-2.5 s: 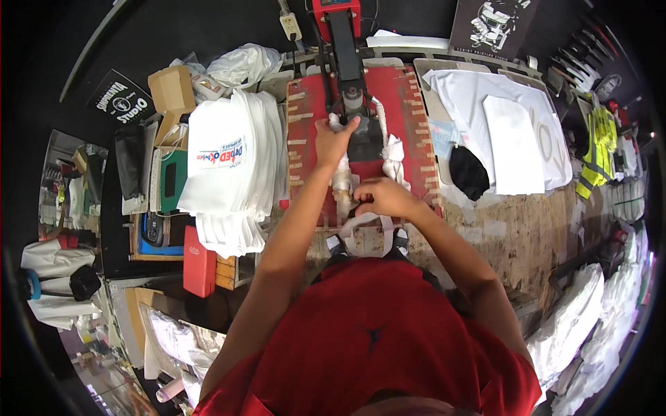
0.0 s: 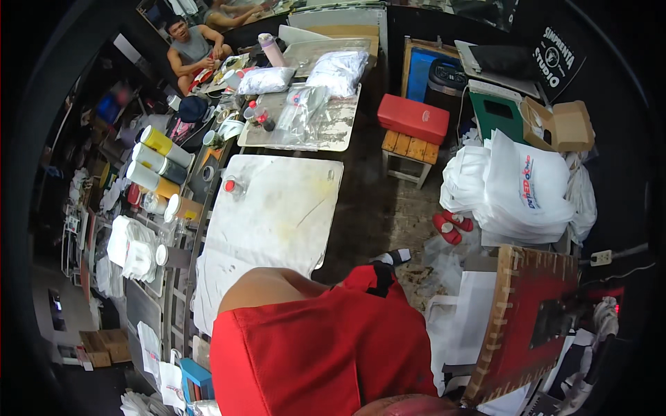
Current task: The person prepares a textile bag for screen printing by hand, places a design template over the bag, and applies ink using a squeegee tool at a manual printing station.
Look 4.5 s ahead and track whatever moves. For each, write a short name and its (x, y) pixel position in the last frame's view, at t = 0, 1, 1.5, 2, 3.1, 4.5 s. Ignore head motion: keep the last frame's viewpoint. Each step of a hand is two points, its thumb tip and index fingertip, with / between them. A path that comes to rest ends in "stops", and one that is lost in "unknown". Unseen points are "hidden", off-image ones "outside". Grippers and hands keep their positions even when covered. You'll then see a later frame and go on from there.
red heat press lid with handle: (529, 317) (571, 336) stops
black cloth: hidden (440, 381) (474, 353) (472, 334) (511, 302) (489, 293)
white tote bag with printed logo: (473, 317) (473, 317) (473, 317) (473, 317) (493, 313) (504, 311)
left hand: (358, 281)/(353, 289) (438, 353)/(457, 364) (461, 360)/(493, 352) (466, 337)/(465, 336) (442, 298)/(430, 295) (461, 298)/(472, 284)
right hand: (472, 365)/(476, 365) (429, 401)/(438, 390) (476, 358)/(480, 350) (449, 324)/(484, 329) (508, 298)/(520, 297) (493, 285)/(497, 282)

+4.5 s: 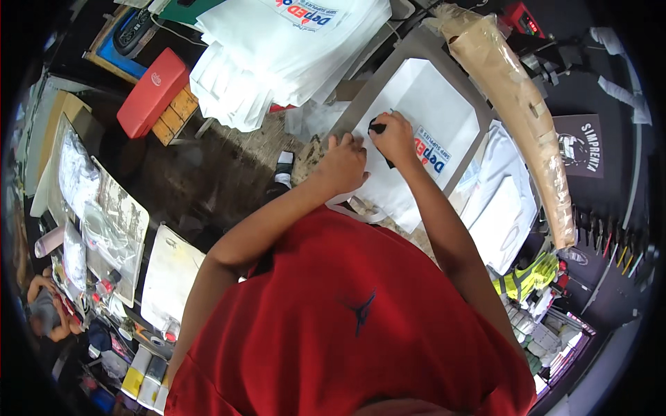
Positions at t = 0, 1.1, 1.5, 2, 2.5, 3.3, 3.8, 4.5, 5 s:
black cloth: (383, 135) (407, 126) (406, 123) (404, 123) (411, 118) (403, 133) (440, 160) (426, 176) (420, 165)
left hand: (365, 174)/(358, 151) (370, 177)/(363, 150) (367, 180)/(364, 150) (367, 183)/(364, 149) (366, 183)/(366, 149) (362, 185)/(366, 150) (357, 185)/(356, 155) (362, 185)/(359, 157) (369, 196)/(372, 175)
right hand: (377, 123)/(378, 117) (388, 115)/(389, 110) (387, 115)/(388, 111) (391, 112)/(390, 107) (397, 103)/(399, 98) (384, 121)/(387, 113) (428, 144)/(432, 140) (430, 143)/(432, 137) (367, 97)/(373, 86)

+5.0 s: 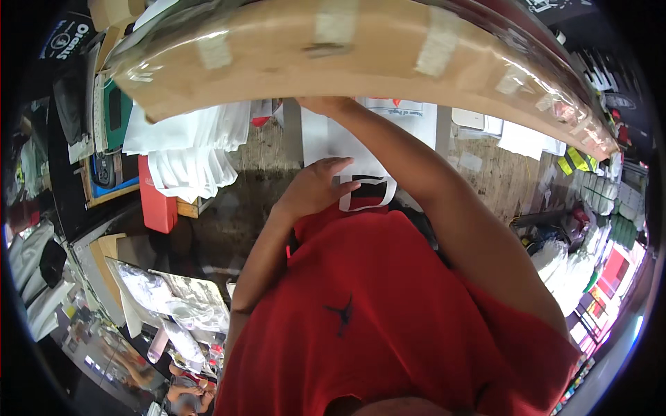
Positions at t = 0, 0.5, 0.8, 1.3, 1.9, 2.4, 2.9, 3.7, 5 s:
black cloth: (399, 105) (384, 99) (337, 92) (424, 95) (422, 91) (329, 81) (428, 97) (359, 84) (458, 103)
clear transfer backing film: (387, 106) (387, 106) (387, 106) (387, 106) (387, 106) (387, 106) (387, 106) (387, 106) (458, 78)
left hand: (355, 180)/(349, 154) (350, 181)/(346, 160) (358, 177)/(357, 157) (338, 180)/(336, 165) (351, 173)/(348, 157) (334, 154)/(323, 132) (334, 130)/(315, 107) (328, 121)/(319, 96) (329, 124)/(323, 105)
right hand: (302, 78)/(301, 63) (374, 81)/(373, 68) (317, 79)/(317, 68) (388, 90)/(389, 82) (392, 82)/(394, 72) (296, 85)/(296, 73) (395, 86)/(399, 73) (330, 94)/(329, 80) (467, 80)/(470, 80)

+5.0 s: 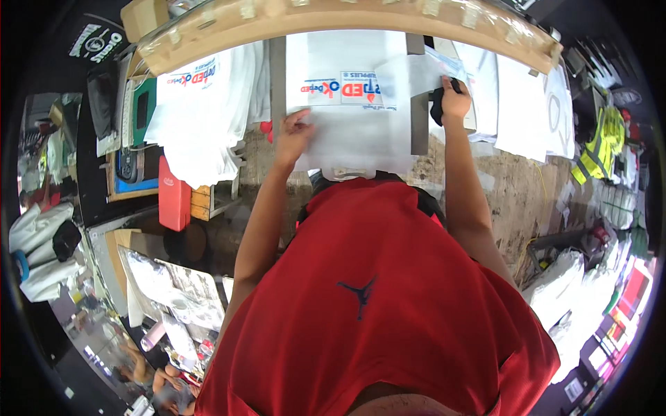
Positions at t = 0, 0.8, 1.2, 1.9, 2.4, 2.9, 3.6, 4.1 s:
black cloth: (442, 102) (455, 244) (475, 148) (465, 106) stops
white tote bag with printed logo: (349, 102) (349, 102) (349, 102) (348, 105) (253, 88) (186, 91) (200, 88) (200, 88)
left hand: (315, 124)/(310, 109) (405, 102)/(387, 66) (389, 106)/(364, 70) (323, 170)/(330, 170) (209, 116)/(210, 112) (166, 124)/(169, 140) (204, 110)/(202, 112) (260, 109)/(263, 106)
right hand: (445, 77)/(450, 77) (459, 221)/(457, 227) (474, 132)/(475, 129) (427, 158)/(430, 170) (302, 125)/(295, 123) (209, 95)/(217, 97) (388, 116)/(389, 116) (508, 147)/(511, 149)

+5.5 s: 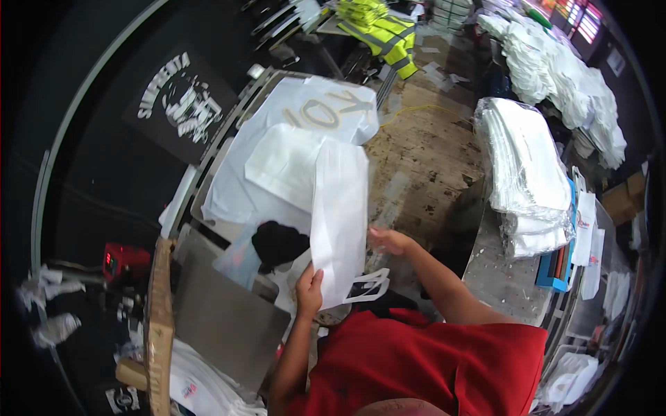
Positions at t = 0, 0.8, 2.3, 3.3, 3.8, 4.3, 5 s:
plain white tote bag: (339, 224) (229, 339) (226, 347) (226, 345) (225, 349) stops
left hand: (321, 266)/(322, 255) (235, 357)/(233, 358) (264, 376)/(266, 377) (266, 325)/(231, 301) (263, 325)/(227, 296) (250, 317)/(226, 293) outside
right hand: (371, 229)/(366, 229) (251, 297)/(255, 289) (257, 299)/(257, 293) (258, 300)/(253, 298) (259, 304)/(242, 304) (276, 341)/(246, 319) (278, 341)/(233, 321)

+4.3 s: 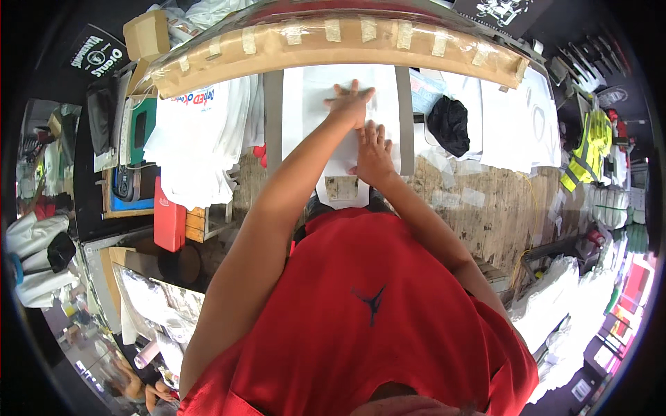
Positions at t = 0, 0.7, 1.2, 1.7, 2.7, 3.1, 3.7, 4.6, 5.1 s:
red heat press lid with handle: (338, 33) (338, 33) (337, 28) (333, 93) (339, 103) (349, 103) (336, 107) stops
right hand: (351, 166)/(364, 122) (356, 169)/(348, 107) (356, 169)/(350, 109) (389, 230)/(389, 216) (349, 157)/(349, 143) (434, 136)/(448, 109) (443, 115)/(449, 106) (438, 93)/(446, 85) (448, 93)/(451, 85)

